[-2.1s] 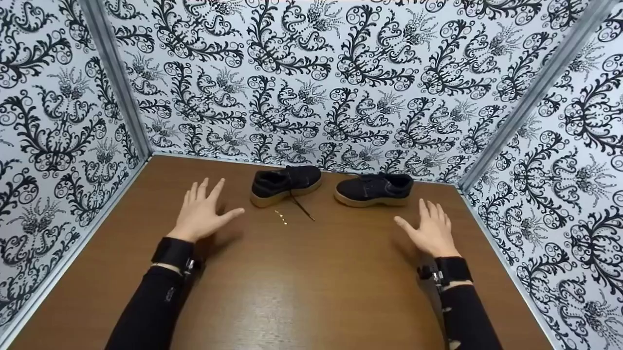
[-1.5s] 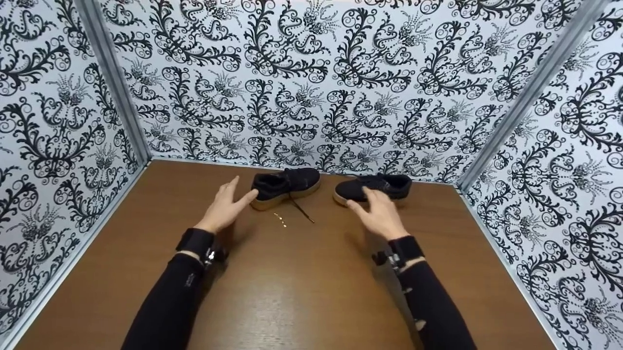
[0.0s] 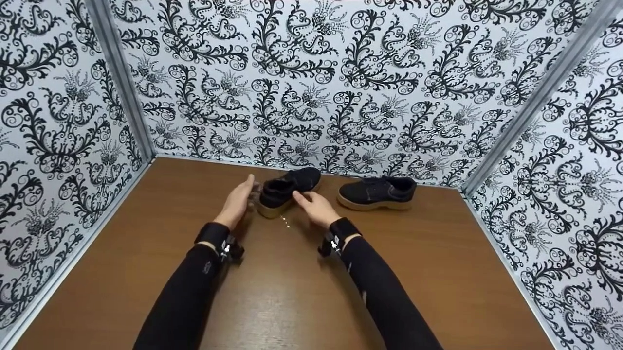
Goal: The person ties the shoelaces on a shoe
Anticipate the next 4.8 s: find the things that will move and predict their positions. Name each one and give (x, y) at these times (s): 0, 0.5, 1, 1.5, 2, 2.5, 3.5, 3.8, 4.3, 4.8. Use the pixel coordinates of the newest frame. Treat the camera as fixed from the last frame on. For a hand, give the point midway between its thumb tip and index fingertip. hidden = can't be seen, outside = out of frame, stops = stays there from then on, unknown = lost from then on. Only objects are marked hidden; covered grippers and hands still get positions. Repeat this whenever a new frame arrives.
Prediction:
black lace-up shoe with tan sole: (289, 190) (290, 194) (290, 197) (292, 205) (300, 226) (309, 249) (312, 264) (312, 264) (314, 268) (315, 269)
left hand: (257, 182) (275, 194) (280, 199) (281, 208) (287, 229) (296, 254) (297, 272) (297, 272) (299, 277) (309, 263)
right hand: (301, 196) (300, 204) (302, 204) (307, 211) (318, 232) (330, 259) (338, 274) (334, 274) (334, 278) (339, 271)

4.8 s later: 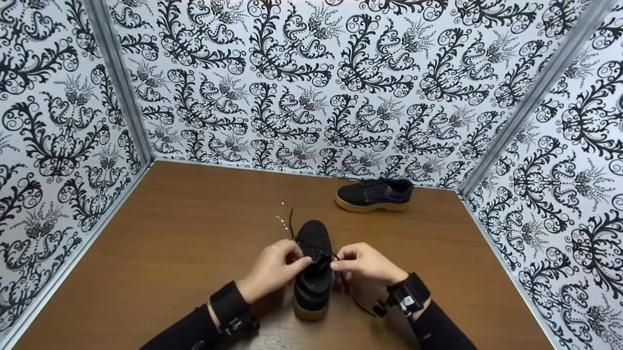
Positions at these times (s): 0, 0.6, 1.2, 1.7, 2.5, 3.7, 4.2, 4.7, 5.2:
left hand: (307, 264) (319, 260) (315, 259) (294, 233) (291, 231) (272, 216) (274, 202) (290, 192) (303, 203)
right hand: (337, 272) (343, 254) (342, 253) (337, 252) (326, 253) (371, 224) (371, 214) (363, 199) (362, 199)

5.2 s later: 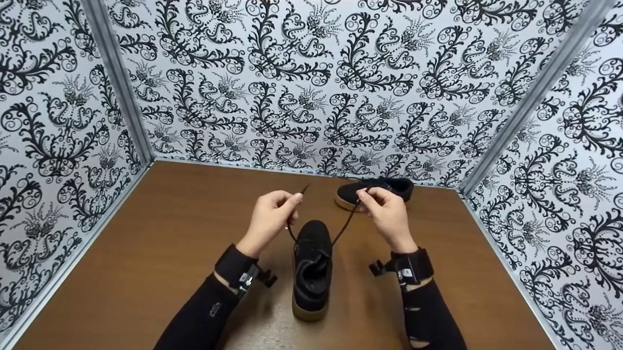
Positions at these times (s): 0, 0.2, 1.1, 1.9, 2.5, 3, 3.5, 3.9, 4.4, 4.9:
left hand: (303, 202) (301, 202) (307, 203) (323, 210) (331, 218) (336, 221) (336, 223) (331, 220) (329, 216) (328, 215)
right hand: (361, 199) (362, 196) (358, 197) (350, 194) (347, 191) (345, 192) (345, 193) (339, 198) (335, 223) (332, 223)

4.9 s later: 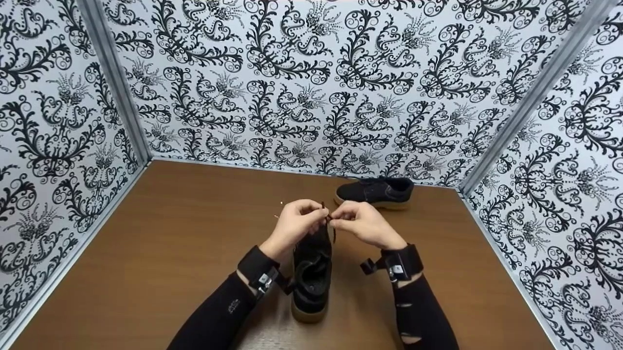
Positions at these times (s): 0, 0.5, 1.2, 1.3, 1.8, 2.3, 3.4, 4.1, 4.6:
left hand: (328, 216) (327, 217) (328, 211) (327, 211) (325, 212) (324, 213) (323, 212) (322, 211) (311, 215)
right hand: (332, 223) (337, 215) (340, 221) (340, 221) (338, 219) (333, 221) (334, 226) (328, 236) (348, 232)

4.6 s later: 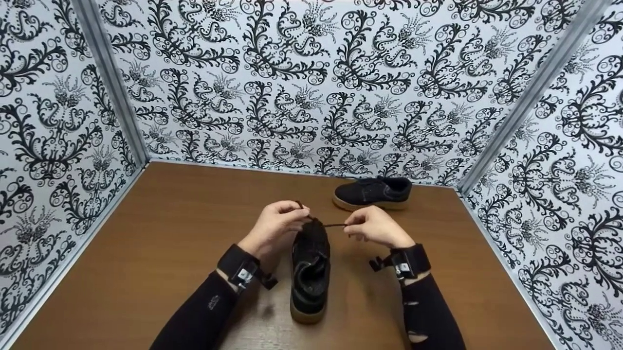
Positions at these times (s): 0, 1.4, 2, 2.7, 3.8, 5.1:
left hand: (309, 216) (286, 252) (307, 258) (294, 260) (295, 264) (294, 232)
right hand: (346, 232) (333, 257) (336, 256) (349, 262) stops

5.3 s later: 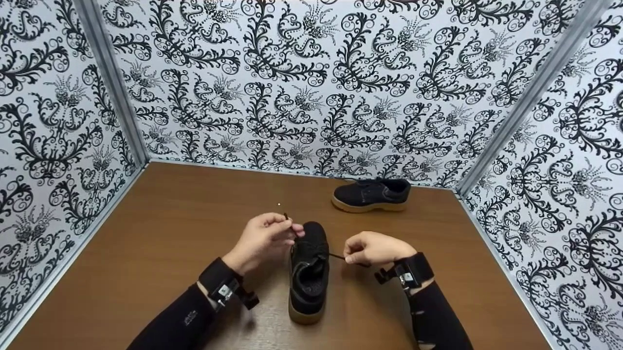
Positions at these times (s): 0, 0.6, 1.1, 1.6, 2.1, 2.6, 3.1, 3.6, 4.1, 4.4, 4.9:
left hand: (295, 228) (298, 226) (294, 239) (293, 241) (292, 244) (289, 243) (294, 248) stops
right hand: (350, 265) (350, 265) (350, 265) (350, 265) (350, 265) (351, 265) (350, 265) (352, 266) (334, 229) (322, 235) (322, 244)

